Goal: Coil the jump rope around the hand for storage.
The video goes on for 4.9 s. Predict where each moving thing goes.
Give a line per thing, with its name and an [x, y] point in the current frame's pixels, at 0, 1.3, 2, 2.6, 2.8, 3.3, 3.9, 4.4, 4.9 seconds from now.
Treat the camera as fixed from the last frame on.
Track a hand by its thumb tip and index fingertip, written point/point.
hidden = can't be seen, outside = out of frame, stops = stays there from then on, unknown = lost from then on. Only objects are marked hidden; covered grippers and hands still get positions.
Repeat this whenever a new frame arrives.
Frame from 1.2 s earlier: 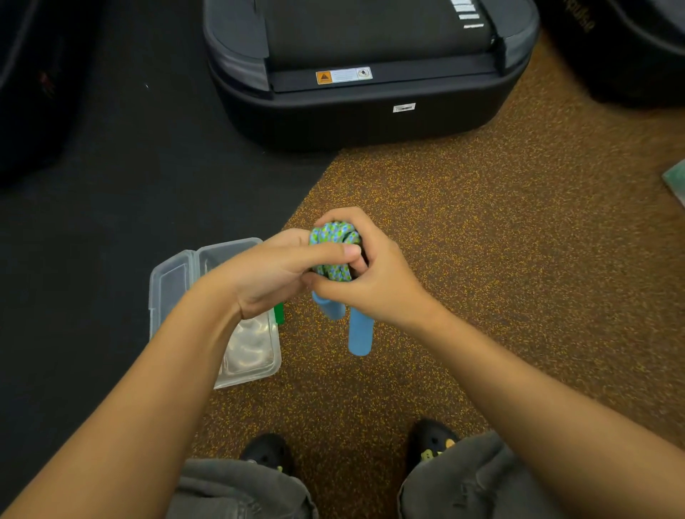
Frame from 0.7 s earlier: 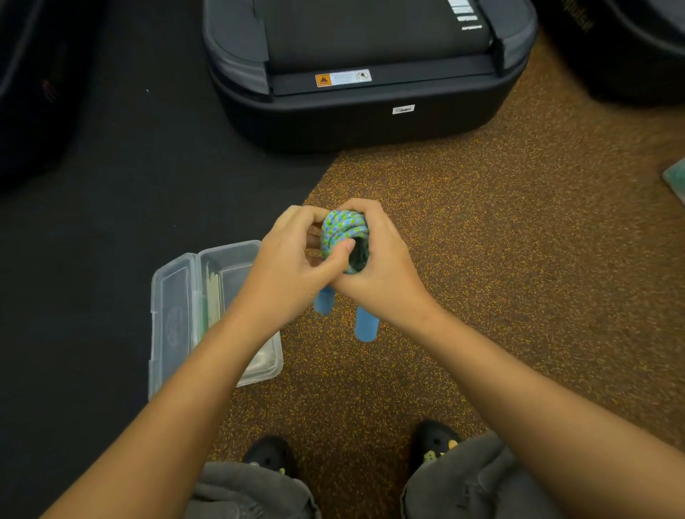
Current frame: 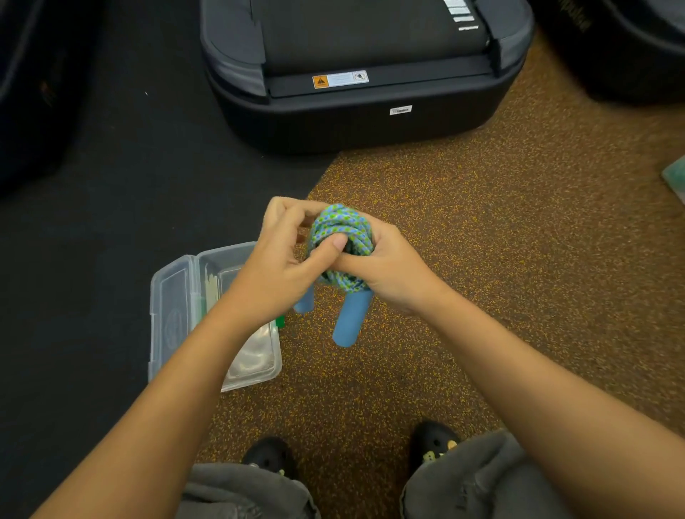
green jump rope with blue handles: [341, 257] [344, 257] [337, 258] [311, 240] [292, 230] [308, 255] [215, 302] [127, 332] [175, 305]
left hand: [345, 235]/[341, 210] [312, 201]/[347, 202] [351, 237]/[348, 201] [313, 219]/[312, 199] [287, 209]/[285, 189] [309, 238]/[306, 207] [220, 272]/[242, 250] [111, 287]/[148, 288] [160, 277]/[179, 275]
right hand: [316, 257]/[313, 229] [321, 229]/[317, 215] [323, 240]/[309, 224] [334, 241]/[310, 243] [339, 275]/[329, 260] [327, 227]/[307, 226] [226, 273]/[233, 253] [149, 279]/[169, 259] [185, 279]/[196, 265]

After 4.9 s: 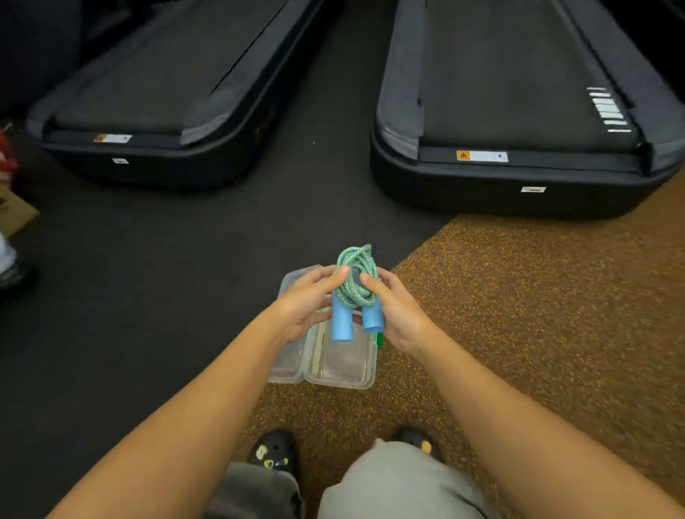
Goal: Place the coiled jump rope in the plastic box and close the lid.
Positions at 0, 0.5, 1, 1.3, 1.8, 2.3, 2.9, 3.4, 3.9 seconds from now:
green jump rope with blue handles: [356, 289] [342, 319] stops
clear plastic box lid: [292, 337] [292, 337] [292, 337] [292, 337] [292, 337] [300, 331] [300, 323] [346, 325] [346, 331]
left hand: [350, 268]/[356, 271] [334, 312]/[335, 315] [333, 320]/[334, 325] [336, 323]/[325, 321] [314, 301]/[319, 302] [269, 330]/[273, 328] [270, 319]/[259, 313] [311, 302]/[316, 290] [315, 315]/[317, 310]
right hand: [358, 275]/[360, 269] [342, 309]/[352, 302] [346, 320]/[356, 307] [346, 325]/[359, 307] [349, 298]/[349, 296] [300, 334]/[317, 320] [320, 324]/[325, 316] [365, 328]/[371, 314] [370, 336]/[376, 325]

